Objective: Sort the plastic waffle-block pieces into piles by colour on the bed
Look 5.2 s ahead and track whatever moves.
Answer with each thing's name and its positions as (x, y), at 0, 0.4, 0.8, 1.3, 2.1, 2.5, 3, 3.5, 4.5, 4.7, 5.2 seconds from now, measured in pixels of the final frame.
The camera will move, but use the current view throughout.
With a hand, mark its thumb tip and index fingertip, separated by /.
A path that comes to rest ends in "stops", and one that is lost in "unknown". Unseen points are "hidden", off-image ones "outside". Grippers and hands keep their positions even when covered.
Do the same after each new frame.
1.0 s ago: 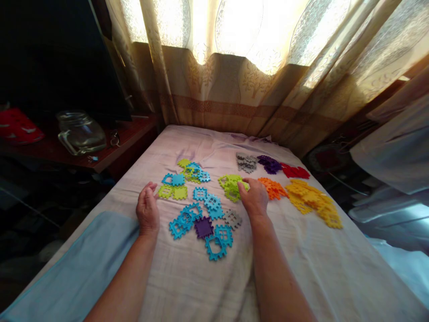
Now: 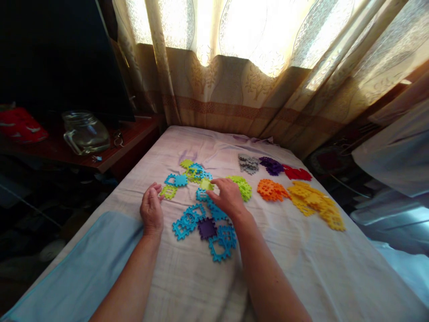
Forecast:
lime green solid square piece: (207, 185) (243, 187) hidden hidden hidden hidden hidden hidden hidden hidden hidden
lime green waffle piece: hidden hidden hidden hidden (191, 182) (191, 182) (191, 182) (186, 185) (230, 177) hidden hidden
blue solid square piece: (181, 181) (181, 181) (181, 181) (181, 181) (181, 181) (181, 185) (185, 197) (188, 200) stops
right hand: (209, 191)/(211, 184) (240, 184)/(243, 183) (213, 184)/(212, 180) (192, 180)/(191, 176) (220, 174)/(220, 172) (182, 192)/(182, 183) (194, 196)/(190, 194) (188, 186)/(189, 186) (224, 175)/(222, 170) (202, 181)/(197, 178) (203, 179)/(201, 175)

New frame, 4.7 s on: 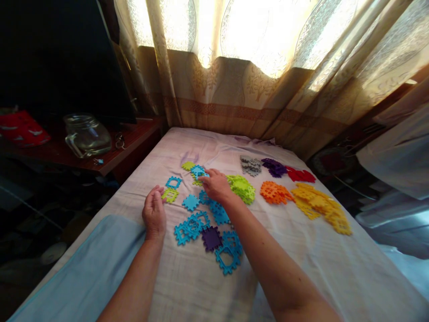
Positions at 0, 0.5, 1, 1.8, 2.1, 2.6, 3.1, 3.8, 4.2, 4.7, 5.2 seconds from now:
lime green waffle piece: (198, 182) (198, 182) (198, 185) (230, 180) hidden hidden hidden hidden hidden hidden hidden
lime green waffle piece: hidden (196, 177) (196, 177) (196, 177) (196, 177) (195, 181) (246, 185) hidden hidden hidden hidden
lime green solid square piece: (188, 165) (188, 165) (188, 165) (188, 165) (188, 165) (188, 165) (188, 165) (187, 166) (185, 161) (212, 173) (200, 182)
blue solid square piece: hidden hidden hidden (197, 170) (197, 170) (197, 170) (197, 170) hidden hidden (210, 188) (192, 196)
left hand: (156, 191)/(160, 188) (156, 191)/(160, 188) (157, 191)/(160, 188) (158, 191)/(161, 188) (158, 191)/(161, 188) (158, 191)/(161, 189) (158, 191)/(162, 189) (157, 193)/(160, 190) (157, 193)/(162, 191) (160, 193)/(163, 189) (186, 200)/(187, 198)
right hand: (204, 183)/(199, 180) (205, 181)/(202, 177) (199, 188)/(198, 183) (226, 178)/(225, 176) (202, 183)/(202, 181) (199, 184)/(199, 185) (246, 184)/(246, 185) (187, 171)/(191, 166) (184, 166)/(186, 159) (210, 178)/(210, 171) (198, 188)/(198, 179)

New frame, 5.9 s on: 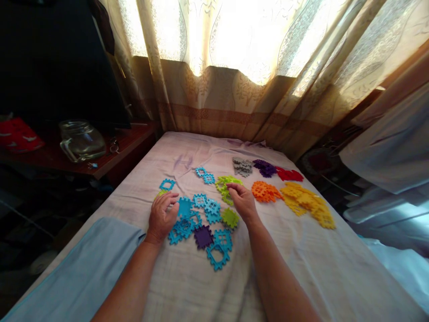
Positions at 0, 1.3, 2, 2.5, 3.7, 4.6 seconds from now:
lime green window square piece: (163, 192) (163, 192) (183, 189) (219, 190) (218, 195) (218, 195)
lime green solid square piece: (230, 217) (241, 190) hidden hidden hidden hidden
grey square waffle piece: (229, 221) (229, 221) (229, 221) (229, 221) (229, 223) (231, 205)
blue window square piece: (223, 240) (223, 240) (223, 240) (223, 240) (198, 222) (197, 222)
blue window square piece: (200, 200) (200, 200) (200, 200) hidden (197, 192) (185, 186)
left hand: (176, 203)/(178, 207) (165, 203)/(157, 198) (182, 198)/(175, 188) (217, 196)/(212, 186) (201, 206)/(203, 197) (172, 199)/(173, 192)
right hand: (230, 188)/(225, 187) (238, 191)/(239, 182) (258, 184)/(254, 180) (263, 183)/(256, 181) (232, 224)/(230, 217) (236, 199)/(233, 199)

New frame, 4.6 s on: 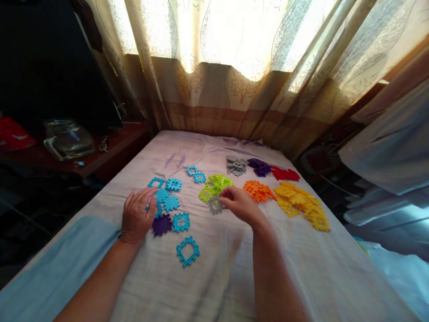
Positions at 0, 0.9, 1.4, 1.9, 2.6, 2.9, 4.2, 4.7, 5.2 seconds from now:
grey square waffle piece: (216, 205) (231, 164) hidden hidden hidden hidden hidden hidden hidden
purple solid square piece: (162, 224) (162, 224) (158, 226) (215, 174) (257, 165) (258, 167) hidden hidden hidden
blue square frame piece: (192, 171) (192, 171) (192, 171) (192, 171) (192, 171) (192, 171) (175, 184) (177, 195) (178, 197)
blue window square piece: (199, 177) (199, 177) (199, 177) (199, 177) (199, 177) (199, 177) hidden (185, 204) (191, 202)
left hand: (155, 199)/(158, 191) (143, 195)/(147, 191) (143, 195)/(148, 190) (144, 195)/(148, 191) (146, 195)/(149, 191) (149, 193)/(152, 190) (156, 180)/(152, 174) (169, 198)/(169, 190) (171, 203)/(169, 192)
right hand: (222, 200)/(220, 199) (204, 187)/(200, 187) (161, 234)/(167, 226) (223, 173)/(219, 174) (261, 168)/(259, 166) (196, 238)/(194, 223) (162, 195)/(168, 184) (178, 207)/(181, 197) (203, 204)/(198, 199)

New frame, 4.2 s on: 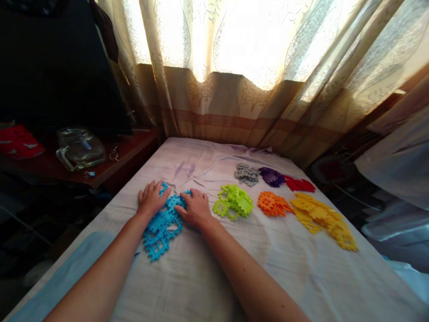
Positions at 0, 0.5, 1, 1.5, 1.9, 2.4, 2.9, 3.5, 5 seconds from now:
blue square frame piece: (187, 194) (189, 207) stops
blue square frame piece: hidden hidden (215, 233) (217, 236) (254, 245) (288, 243) (291, 251) (291, 251) hidden
blue solid square piece: hidden hidden hidden (165, 295) (165, 295) (165, 295) (165, 295) (185, 278) (287, 244)
left hand: (166, 190)/(162, 183) (182, 211)/(181, 201) (186, 218)/(182, 203) (161, 221)/(165, 210) (165, 223)/(168, 216) (167, 223)/(169, 215) (170, 219)/(175, 212) (175, 228)/(176, 218) (179, 226)/(180, 215)
right hand: (174, 207)/(179, 194) (192, 221)/(195, 209) (219, 217)/(213, 212) (217, 247)/(216, 236) (250, 249)/(250, 249) (282, 244)/(282, 244) (181, 315)/(174, 278) (189, 277)/(187, 271) (227, 255)/(223, 243)

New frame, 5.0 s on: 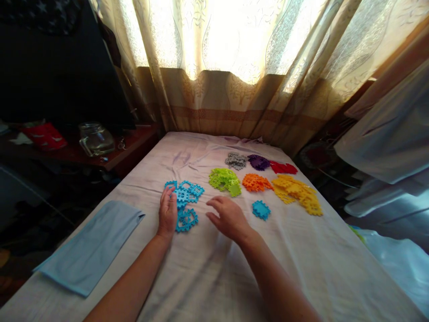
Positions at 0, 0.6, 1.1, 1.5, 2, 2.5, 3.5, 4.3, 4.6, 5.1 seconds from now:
blue window square piece: (182, 195) (182, 195) (182, 195) (182, 195) (182, 195) (182, 195) (214, 196) (265, 200) stops
blue open-centred square piece: (188, 217) (211, 208) (267, 205) (268, 205) (269, 205) (269, 205) (269, 205) hidden hidden hidden
blue square frame piece: (182, 224) (182, 224) (182, 224) (182, 224) (199, 218) (262, 199) (265, 202) hidden hidden hidden
blue window square piece: hidden hidden (188, 199) (188, 199) (188, 199) (188, 199) (188, 199) (188, 199) (189, 196) (205, 199)
left hand: (173, 195)/(175, 189) (180, 195)/(183, 189) (173, 192)/(175, 188) (174, 192)/(176, 189) (175, 192)/(177, 188) (176, 192)/(177, 188) (205, 213)/(201, 192) (184, 203)/(180, 193) (185, 205)/(182, 197) (198, 212)/(198, 197)
right hand: (210, 214)/(207, 207) (216, 216)/(213, 210) (271, 210)/(270, 207) (241, 202)/(237, 202) (204, 230)/(201, 222) (266, 204)/(266, 202) (214, 205)/(212, 195) (271, 200)/(270, 196) (263, 197)/(261, 194) (225, 205)/(221, 195)

